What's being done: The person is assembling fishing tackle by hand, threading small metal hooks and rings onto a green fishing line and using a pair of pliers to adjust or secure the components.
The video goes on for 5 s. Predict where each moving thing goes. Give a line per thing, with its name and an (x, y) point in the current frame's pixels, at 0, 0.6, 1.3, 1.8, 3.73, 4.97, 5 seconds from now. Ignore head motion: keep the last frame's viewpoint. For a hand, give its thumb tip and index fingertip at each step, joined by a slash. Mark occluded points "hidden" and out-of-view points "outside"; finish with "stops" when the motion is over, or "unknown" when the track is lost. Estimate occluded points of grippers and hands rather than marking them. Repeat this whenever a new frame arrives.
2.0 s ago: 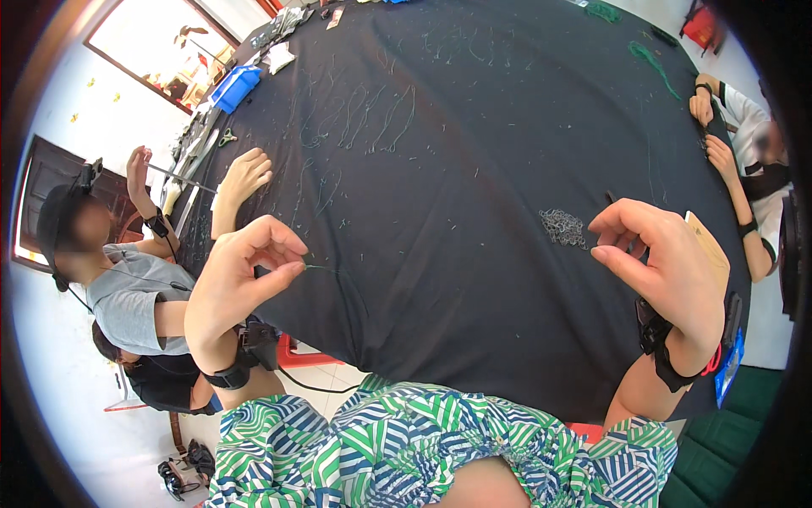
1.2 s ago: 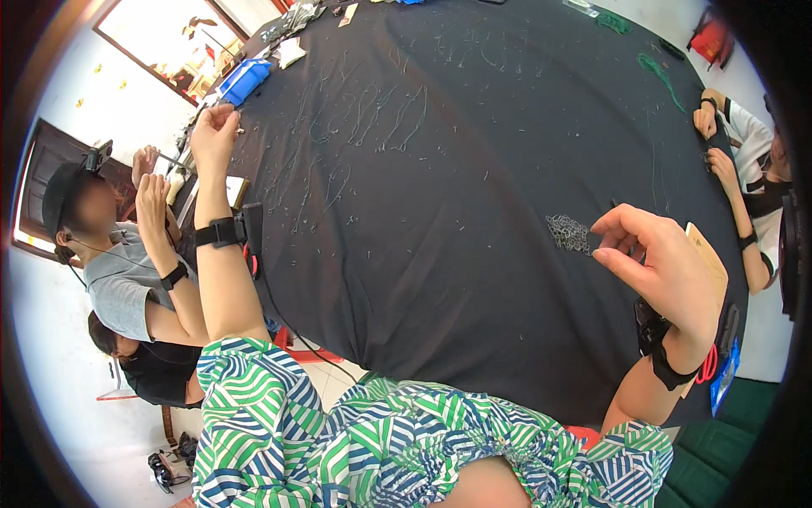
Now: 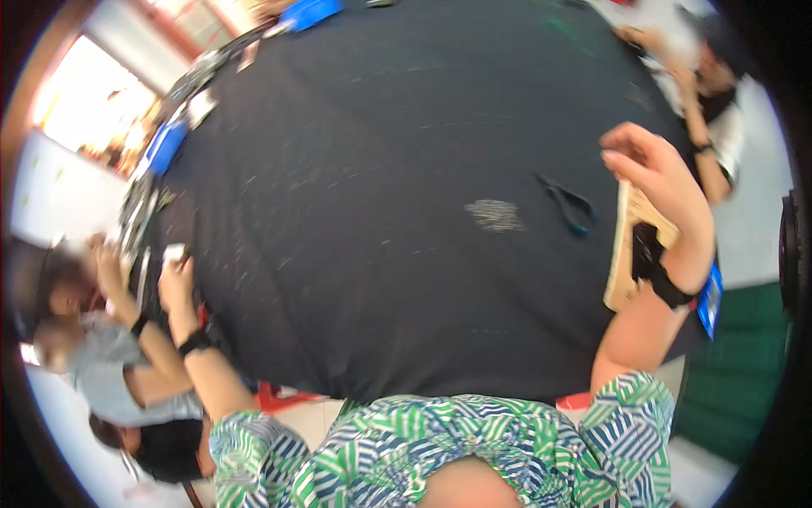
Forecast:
green fishing line strand: (575, 143) (582, 149) (515, 256) (441, 298) (503, 225) (486, 201) (484, 202)
left hand: (190, 259)/(181, 262) (357, 272)/(356, 255) (500, 241)/(508, 204) (349, 274)/(345, 278) (487, 218)/(489, 218) (473, 195)/(475, 200) (473, 195)/(475, 200)
right hand: (611, 159)/(609, 154) (591, 165)/(593, 159) (522, 261)/(527, 249) (511, 266)/(518, 256) (515, 216)/(520, 208) (534, 209)/(531, 200) (536, 210)/(533, 202)

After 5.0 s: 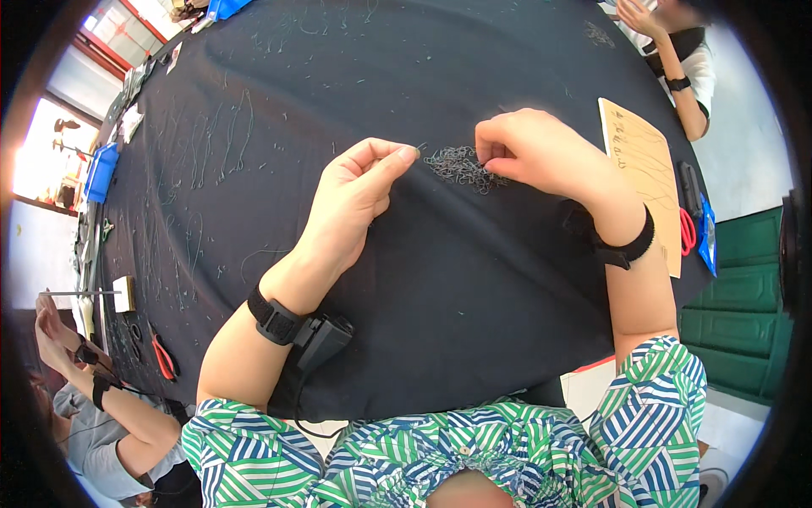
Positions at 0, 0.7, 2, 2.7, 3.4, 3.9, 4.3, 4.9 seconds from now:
green fishing line strand: (417, 151) (417, 150) (411, 142) (428, 148) (418, 133) (428, 152) (430, 153) (436, 160)
small metal hook: hidden (484, 154) (484, 139) (432, 149) (423, 138) (428, 152) stops
left hand: (408, 150)/(412, 157) (406, 150)/(410, 156) (398, 145)/(404, 150) (412, 150)/(418, 153) (401, 141)/(408, 144) (414, 146)/(419, 156) (411, 146)/(422, 158) (423, 154)/(429, 170)
right hand: (492, 159)/(486, 150) (495, 150)/(496, 149) (496, 133)/(498, 127) (440, 150)/(446, 159) (439, 148)/(446, 142) (453, 153)/(458, 148) (461, 155)/(465, 148) (460, 162)/(464, 158)

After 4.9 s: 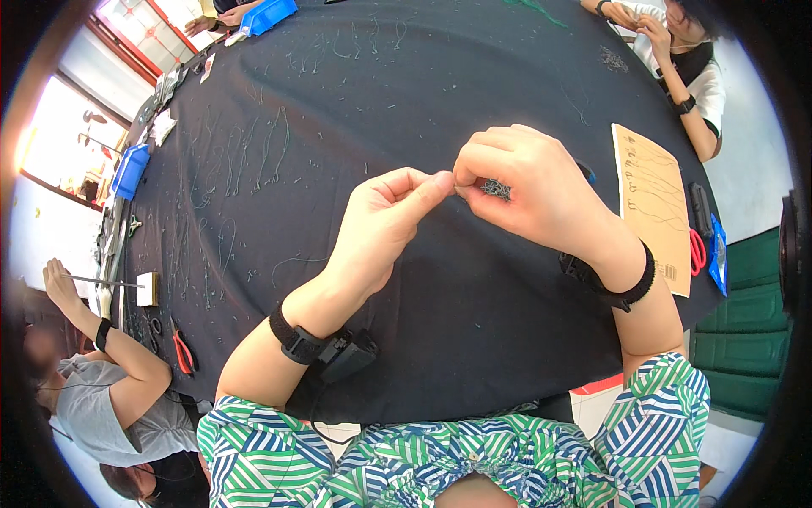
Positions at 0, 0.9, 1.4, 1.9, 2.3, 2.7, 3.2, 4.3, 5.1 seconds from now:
green fishing line strand: (454, 183) (450, 176) (454, 174) (453, 178) (430, 146) (434, 191) (481, 147) (445, 197) (447, 204)
small metal hook: (450, 176) (450, 175) (455, 175) (452, 178) (434, 143) (408, 140) (417, 151) (453, 174) (452, 176)
left hand: (442, 178)/(448, 193) (437, 173)/(445, 182) (442, 181)/(444, 177) (442, 177)/(444, 181) (412, 147)/(426, 148) (392, 140)/(399, 143) (402, 152)/(406, 156) (437, 182)/(440, 179) (439, 182)/(442, 181)
right hand: (475, 186)/(479, 182) (468, 183)/(470, 171) (473, 178)/(472, 162) (476, 172)/(472, 155) (414, 258)/(387, 232) (468, 177)/(477, 190) (609, 56)/(604, 75) (482, 163)/(482, 158) (482, 175)/(480, 169)

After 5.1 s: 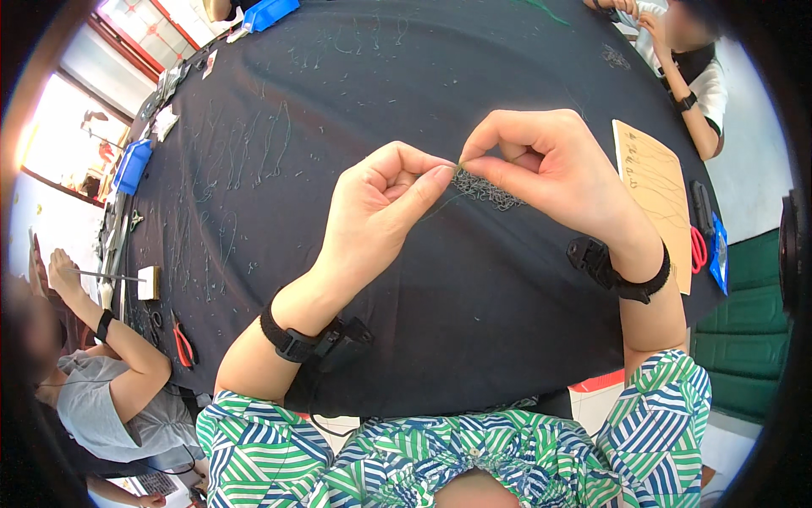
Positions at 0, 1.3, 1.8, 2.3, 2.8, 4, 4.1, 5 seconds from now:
green fishing line strand: (450, 196) (453, 202) (452, 203) (455, 179) (450, 171) (445, 167) (444, 167) (433, 169)
small metal hook: (455, 168) (461, 169) (460, 170) (455, 170) (450, 168) (443, 167) (442, 165) (438, 160)
left hand: (442, 173)/(445, 172) (447, 176)/(449, 174) (447, 174)/(447, 174) (445, 175)/(443, 177) (439, 169)/(441, 171) (433, 168)/(428, 175) (433, 168)/(428, 175) unknown

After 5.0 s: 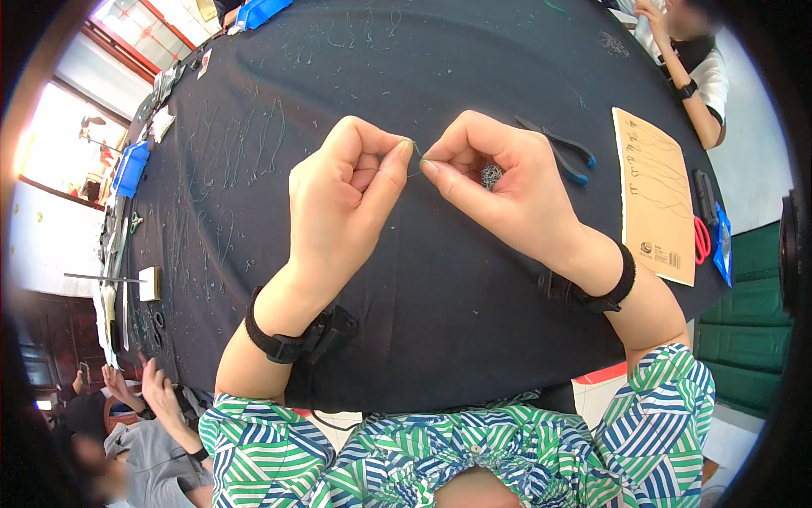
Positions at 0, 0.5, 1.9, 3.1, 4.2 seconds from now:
green fishing line strand: (417, 163) (424, 173) (418, 174) (436, 171) (432, 182)
small metal hook: (423, 153) (420, 150) (409, 151) (436, 166) (429, 177)
right hand: (433, 171)/(443, 165) (440, 164)/(442, 146) (437, 175)/(447, 172) (460, 153)/(458, 150) (459, 180)/(461, 169)

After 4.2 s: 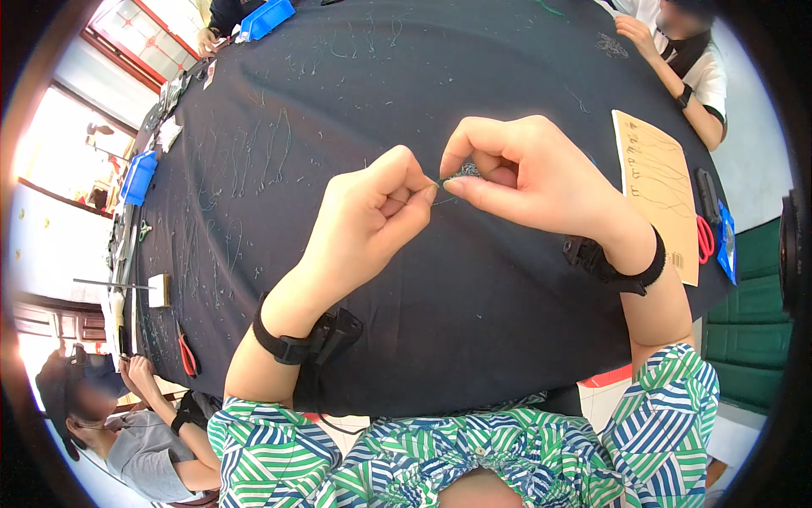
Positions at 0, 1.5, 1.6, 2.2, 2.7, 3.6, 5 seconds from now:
green fishing line strand: (439, 189) (443, 191) (443, 191) (432, 179) (431, 183) (426, 173) (431, 162)
small metal hook: (436, 184) (443, 180) (443, 180) (432, 171) (434, 171) (424, 170) (418, 160)
left hand: (426, 196)/(412, 199) (432, 183)/(425, 187) (432, 184)/(424, 188) (422, 174)/(414, 181) (423, 174)/(417, 184) (415, 173)/(407, 180) (407, 162)/(397, 175)
right hand: (465, 186)/(467, 176) (467, 179)/(468, 169) (467, 180)/(467, 169) (458, 181)/(463, 169) (458, 181)/(466, 173) (447, 176)/(431, 159) (443, 177)/(448, 164)

